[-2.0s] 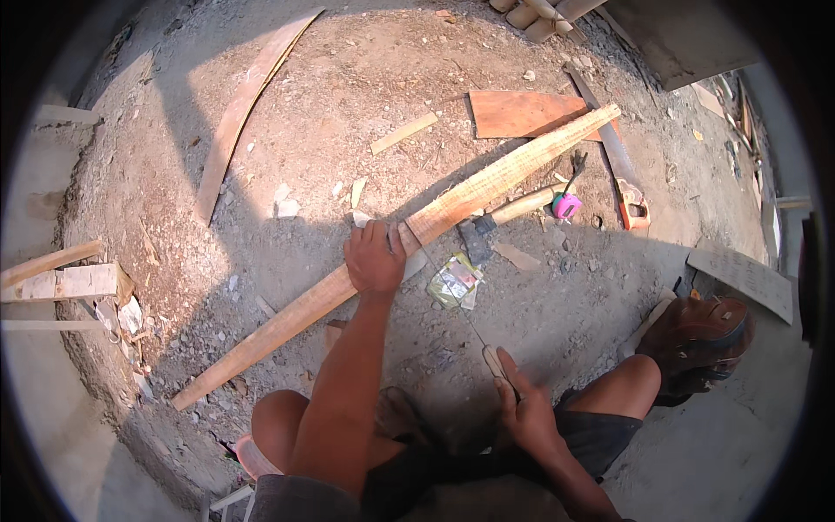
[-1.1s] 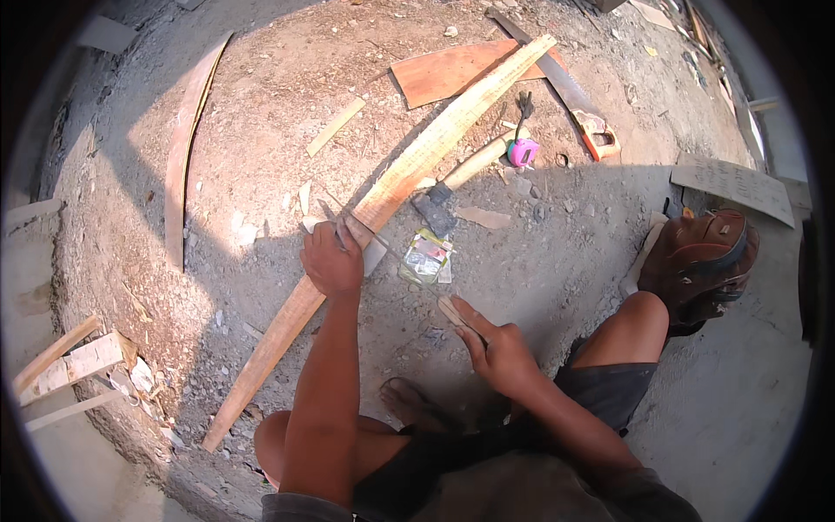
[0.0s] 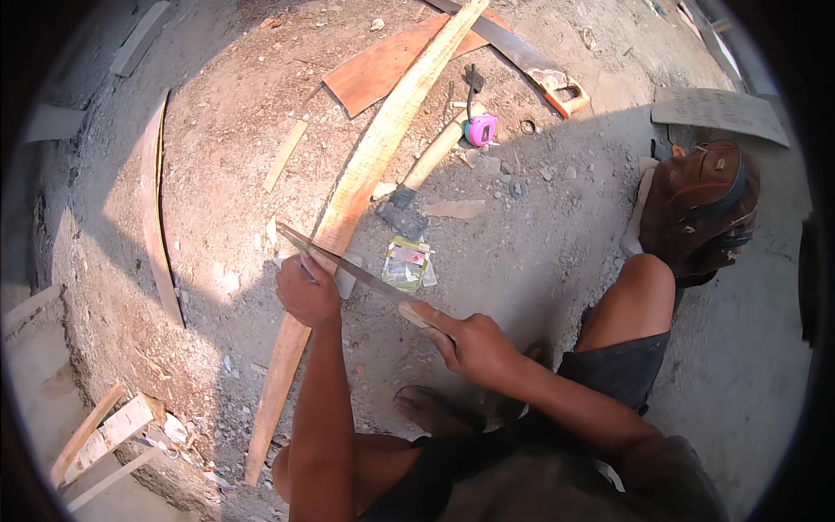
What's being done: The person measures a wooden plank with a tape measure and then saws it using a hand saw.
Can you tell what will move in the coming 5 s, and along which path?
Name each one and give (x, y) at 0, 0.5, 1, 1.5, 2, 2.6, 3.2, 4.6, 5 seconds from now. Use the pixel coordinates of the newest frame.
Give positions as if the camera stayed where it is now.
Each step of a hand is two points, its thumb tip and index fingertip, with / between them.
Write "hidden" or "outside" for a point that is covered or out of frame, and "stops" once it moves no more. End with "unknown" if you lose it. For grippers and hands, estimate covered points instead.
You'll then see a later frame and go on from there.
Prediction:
hand saw with pale wooden handle: (363, 275) (347, 266) (328, 254) (316, 247) (314, 246) (380, 300) (383, 299) (368, 284) (389, 299)
right hand: (421, 331)/(408, 295) (405, 322)/(393, 289) (383, 310)/(372, 279) (372, 294)/(360, 262) (376, 294)/(363, 263) (452, 358)/(436, 322) (443, 343)/(426, 311) (438, 334)/(422, 300) (452, 346)/(440, 312)

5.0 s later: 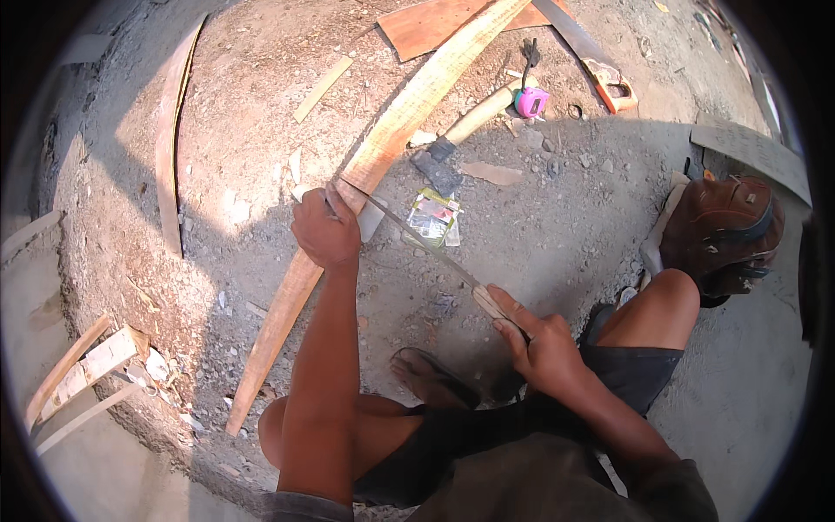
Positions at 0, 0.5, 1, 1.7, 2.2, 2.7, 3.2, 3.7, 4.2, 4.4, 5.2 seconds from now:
hand saw with pale wooden handle: (428, 247) (422, 225) (370, 214) (388, 221) (392, 236) (413, 251) (437, 250) (475, 265) (546, 303) (572, 298) (563, 346)
long wooden plank: (301, 277) (306, 275) (309, 276) (302, 277) (300, 279) (301, 279) (301, 279) (308, 275) (312, 289) stops
right hand: (485, 309)/(479, 271) (472, 291)/(464, 254) (449, 267)/(440, 232) (448, 280)/(440, 247) (468, 293)/(460, 257) (482, 305)/(472, 266) (490, 312)/(481, 273) (499, 313)/(491, 278) (508, 323)/(497, 288) (540, 290)/(524, 266) (522, 366)/(519, 326)

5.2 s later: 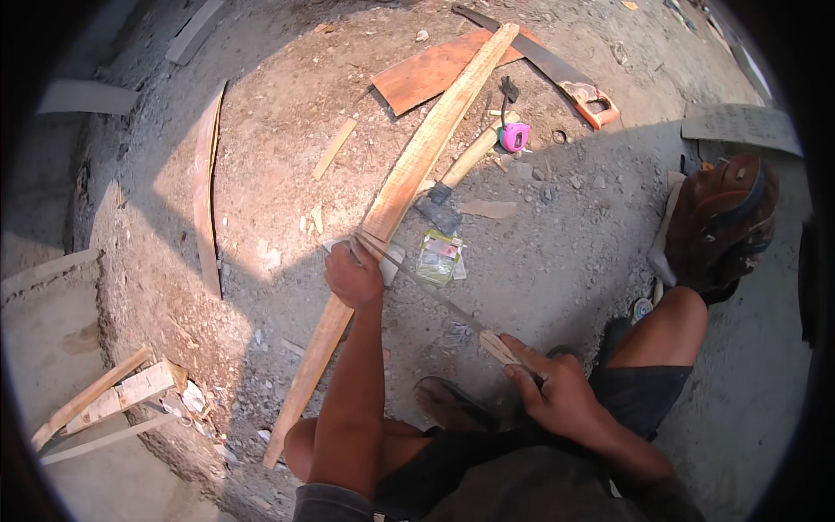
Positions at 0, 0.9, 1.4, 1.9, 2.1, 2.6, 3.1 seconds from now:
hand saw with pale wooden handle: (447, 304) (398, 238) (478, 243) (373, 242) stops
long wooden plank: (333, 321) (332, 337) (326, 352) (223, 496) outside hidden hidden
left hand: (357, 240)/(352, 251) (363, 239)/(362, 249) (389, 242)/(361, 239) (293, 409)/(251, 368) outside/(120, 495) unknown
right hand: (514, 375)/(509, 340) (443, 282)/(439, 256) (506, 312)/(504, 271) (612, 469)/(613, 421) outside/(657, 455) outside/(263, 462) unknown

